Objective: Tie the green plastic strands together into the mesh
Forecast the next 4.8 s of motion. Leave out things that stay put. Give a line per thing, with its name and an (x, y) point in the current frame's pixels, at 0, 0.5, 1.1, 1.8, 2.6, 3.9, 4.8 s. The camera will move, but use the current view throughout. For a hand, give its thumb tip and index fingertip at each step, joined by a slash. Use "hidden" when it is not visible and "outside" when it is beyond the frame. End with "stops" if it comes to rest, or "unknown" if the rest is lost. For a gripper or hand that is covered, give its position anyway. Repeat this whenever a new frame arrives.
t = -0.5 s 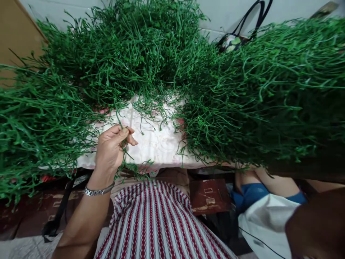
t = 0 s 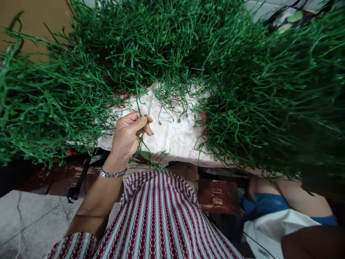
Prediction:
small bunch of green plastic strands: (141, 137) (143, 137) (165, 149) (149, 149) (147, 158) (146, 155) (144, 158)
left hand: (148, 117)/(150, 121) (147, 112)/(152, 119) (135, 136)/(138, 131) (154, 150)/(148, 150) (145, 157)/(147, 156) (144, 152)/(148, 154) (146, 152)/(148, 148)

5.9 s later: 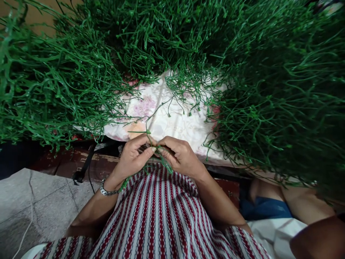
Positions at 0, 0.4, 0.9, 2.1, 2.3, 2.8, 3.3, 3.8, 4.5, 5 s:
small bunch of green plastic strands: (155, 150) (156, 149) (155, 165) (148, 158) (150, 159) (141, 151) (149, 152) (136, 153) (154, 141) (158, 142)
left hand: (153, 147)/(154, 148) (155, 150)/(156, 155) (154, 169)/(145, 182) (156, 139)/(152, 142) (157, 138)/(154, 142) (152, 129)/(149, 130) (156, 131)/(153, 134) (148, 119)/(142, 123) (156, 127)/(154, 129) (158, 128)/(157, 129)
right hand: (160, 149)/(157, 150) (156, 156)/(157, 153) (158, 177)/(152, 177) (154, 157)/(161, 169) (154, 160)/(160, 171) (186, 145)/(184, 150) (155, 149)/(159, 157) (150, 173)/(162, 183) (154, 146)/(155, 142) (152, 152)/(159, 148)

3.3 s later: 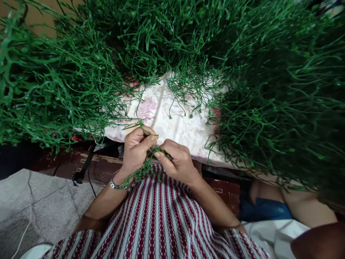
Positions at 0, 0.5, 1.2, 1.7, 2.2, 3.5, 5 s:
small bunch of green plastic strands: (150, 155) (137, 156) (156, 144) (160, 145) (166, 154) (187, 147) (171, 166)
left hand: (158, 134)/(155, 137) (150, 122)/(144, 126) (158, 130)/(156, 132) (160, 131)/(159, 132) (171, 128)/(164, 131) (153, 142)/(159, 139) (156, 162)/(162, 170)
right hand: (156, 153)/(161, 161) (152, 177)/(164, 187) (156, 149)/(156, 145) (154, 155)/(161, 151) (165, 164)/(168, 173) (187, 152)/(188, 154) (172, 171)/(177, 174)

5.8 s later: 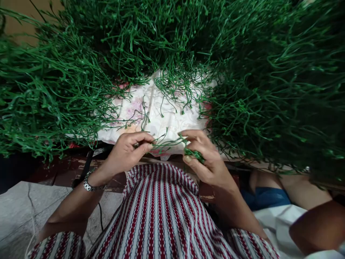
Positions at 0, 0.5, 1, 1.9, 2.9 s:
small bunch of green plastic strands: (170, 146) (170, 142) (168, 148) (165, 171) (170, 163)
left hand: (154, 144)/(157, 146) (157, 144)/(158, 146) (156, 145)/(158, 146) (155, 164)/(158, 169) (157, 142)/(153, 147)
right hand: (182, 156)/(183, 158) (172, 140)/(171, 139) (175, 157)/(170, 145) (172, 171)/(168, 179) (174, 161)/(170, 161)

